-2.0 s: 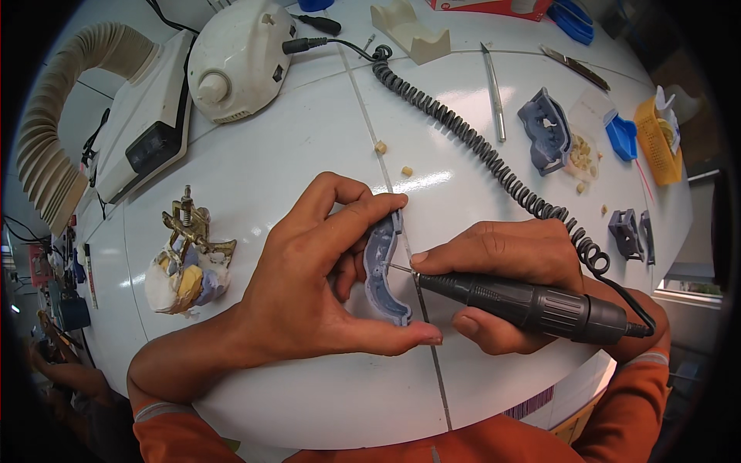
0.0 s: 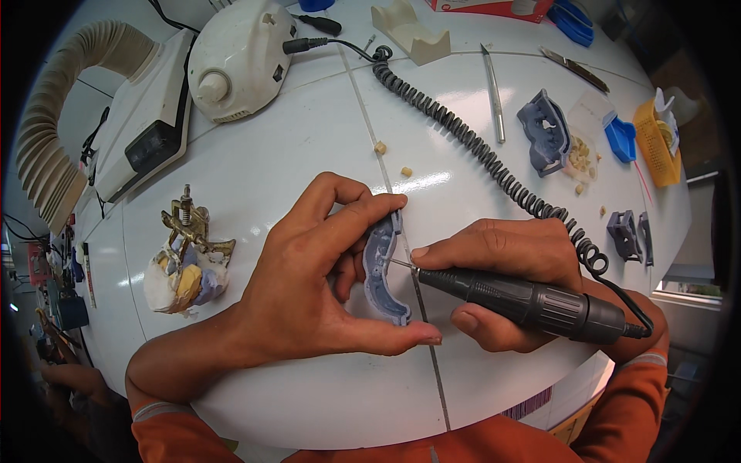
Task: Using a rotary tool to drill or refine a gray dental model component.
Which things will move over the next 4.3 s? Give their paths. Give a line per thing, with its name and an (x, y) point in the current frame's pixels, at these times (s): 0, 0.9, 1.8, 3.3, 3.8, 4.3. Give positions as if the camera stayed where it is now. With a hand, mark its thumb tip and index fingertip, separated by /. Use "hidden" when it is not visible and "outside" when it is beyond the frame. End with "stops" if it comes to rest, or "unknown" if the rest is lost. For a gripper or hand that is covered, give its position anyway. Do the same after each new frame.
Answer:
gray curved dental model: hidden hidden (376, 226) (417, 210) (429, 219) (409, 214)
black rotary handpiece with coiled cord: (521, 301) (523, 294) (566, 199) (547, 184) (555, 188) (580, 226)
right hand: (460, 312)/(425, 255) (460, 308)/(428, 253) (520, 179)/(460, 141) (470, 164)/(466, 135) (482, 167)/(475, 143) (513, 181)/(490, 146)

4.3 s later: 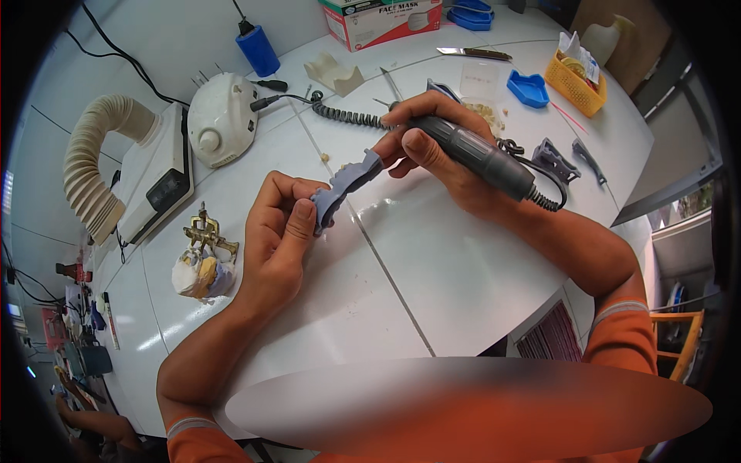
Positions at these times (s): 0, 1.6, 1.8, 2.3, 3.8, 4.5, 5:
gray curved dental model: (345, 185) (358, 187) (358, 188) (358, 185) (358, 190) (355, 193) (367, 185)
black rotary handpiece with coiled cord: (472, 153) (465, 150) (465, 150) (463, 151) (456, 150) (460, 151) (457, 136)
left hand: (312, 199)/(310, 198) (342, 211)/(342, 179) (341, 209)/(349, 179) (311, 192)/(350, 175) (315, 198)/(336, 172) (346, 234)/(344, 176) (344, 223)/(335, 180)
right hand: (399, 139)/(387, 128) (396, 145)/(386, 133) (396, 148)/(385, 135) (393, 143)/(385, 140) (389, 156)/(382, 144) (398, 174)/(384, 141) (395, 164)/(381, 129)

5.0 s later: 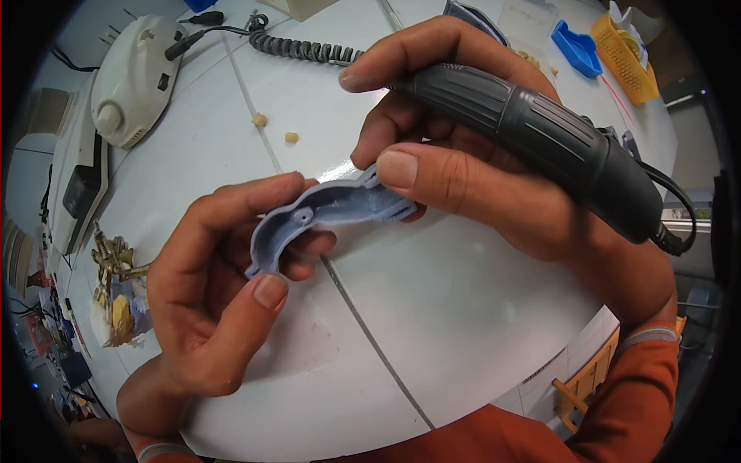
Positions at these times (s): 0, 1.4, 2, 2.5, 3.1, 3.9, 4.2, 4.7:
gray curved dental model: (324, 208) (314, 248) (326, 269) (326, 269) (308, 215) (227, 186) (216, 184) (210, 202)
black rotary handpiece with coiled cord: (527, 125) (470, 191) (508, 170) hidden (521, 97) (516, 101) (514, 86) (499, 110)
left hand: (284, 277)/(276, 174) (284, 334)/(257, 228) unknown
right hand: (385, 171)/(357, 82) (369, 214)/(333, 151) (349, 198)/(331, 100) unknown

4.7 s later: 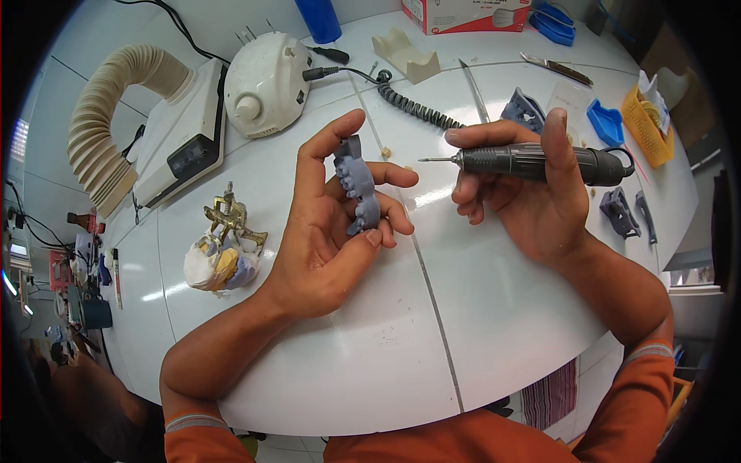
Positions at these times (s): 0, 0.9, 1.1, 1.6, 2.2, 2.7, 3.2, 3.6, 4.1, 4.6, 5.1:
gray curved dental model: (357, 185) (399, 183) (399, 185) (386, 195) (381, 200) (380, 205) (382, 209) (373, 207) (386, 202) (392, 219) (397, 222)
black rotary handpiece with coiled cord: (533, 162) (537, 166) (536, 167) (522, 188) (514, 210) (482, 188) (495, 208) (490, 204) (516, 199) (502, 227) (511, 228)
left hand: (373, 226)/(351, 113) (396, 226)/(364, 122) (393, 219)/(367, 126) (388, 214)/(377, 138) (379, 228)/(371, 142) (370, 231)/(368, 139) (403, 233)/(376, 146) (392, 229)/(366, 148) (404, 223)/(387, 144) (400, 238)/(398, 169) (405, 246)/(401, 173)
right hand: (571, 102)/(447, 141) (544, 134)/(450, 134) (547, 135)/(457, 139) (518, 171)/(449, 165) (489, 217)/(443, 173) (462, 223)/(439, 182) (466, 217)/(431, 180) (458, 217)/(426, 180) (487, 213)/(448, 179) (474, 270)/(447, 220) (474, 267)/(447, 216)

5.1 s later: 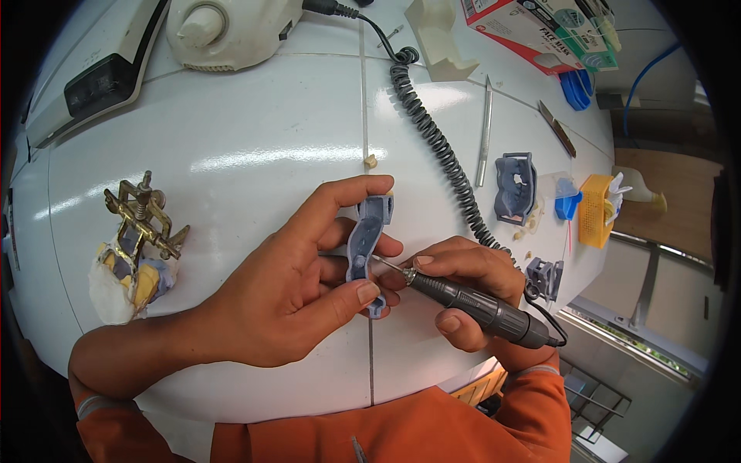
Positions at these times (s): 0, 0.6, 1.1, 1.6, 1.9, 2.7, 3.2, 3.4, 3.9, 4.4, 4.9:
gray curved dental model: (364, 250) (362, 250) (360, 252) (346, 262) (346, 252) (351, 274) (347, 276) stops
black rotary handpiece with coiled cord: (479, 308) (478, 309) (478, 310) (492, 310) (489, 310) (495, 305) (471, 317) (471, 317) (464, 323) stops
left hand: (370, 286)/(378, 182) (378, 299)/(375, 193) (370, 293)/(381, 190) (369, 332)/(389, 186) (365, 324)/(381, 178) (370, 336)/(390, 196) (365, 331)/(375, 207) (363, 333)/(380, 212) (364, 331)/(383, 215) (365, 333)/(378, 218) unknown
right hand: (432, 324)/(420, 264) (432, 323)/(417, 264) (425, 320)/(417, 261) (453, 319)/(441, 257) (448, 320)/(432, 258) (466, 319)/(443, 254) (426, 333)/(407, 278) (421, 332)/(406, 277) (412, 330)/(400, 275) (407, 338)/(397, 280) (406, 330)/(394, 279)

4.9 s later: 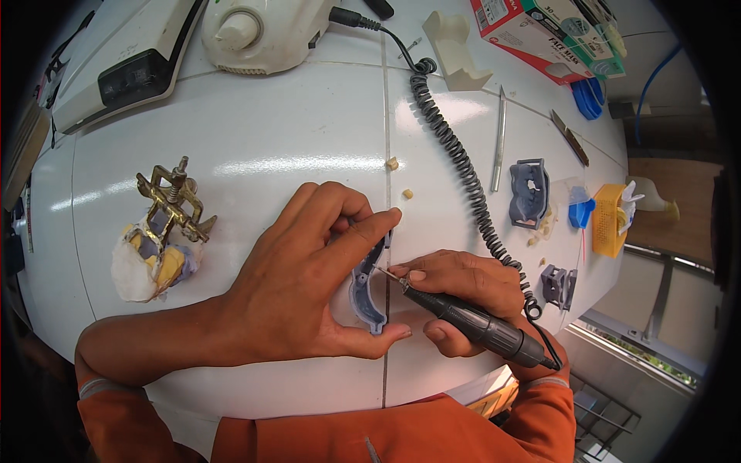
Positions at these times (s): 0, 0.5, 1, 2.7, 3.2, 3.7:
black rotary handpiece with coiled cord: (476, 324) (522, 263) (528, 273) (484, 317) stops
right hand: (420, 330)/(411, 277) (497, 284)/(471, 234) (484, 280)/(470, 236) (435, 324)/(413, 274) stops

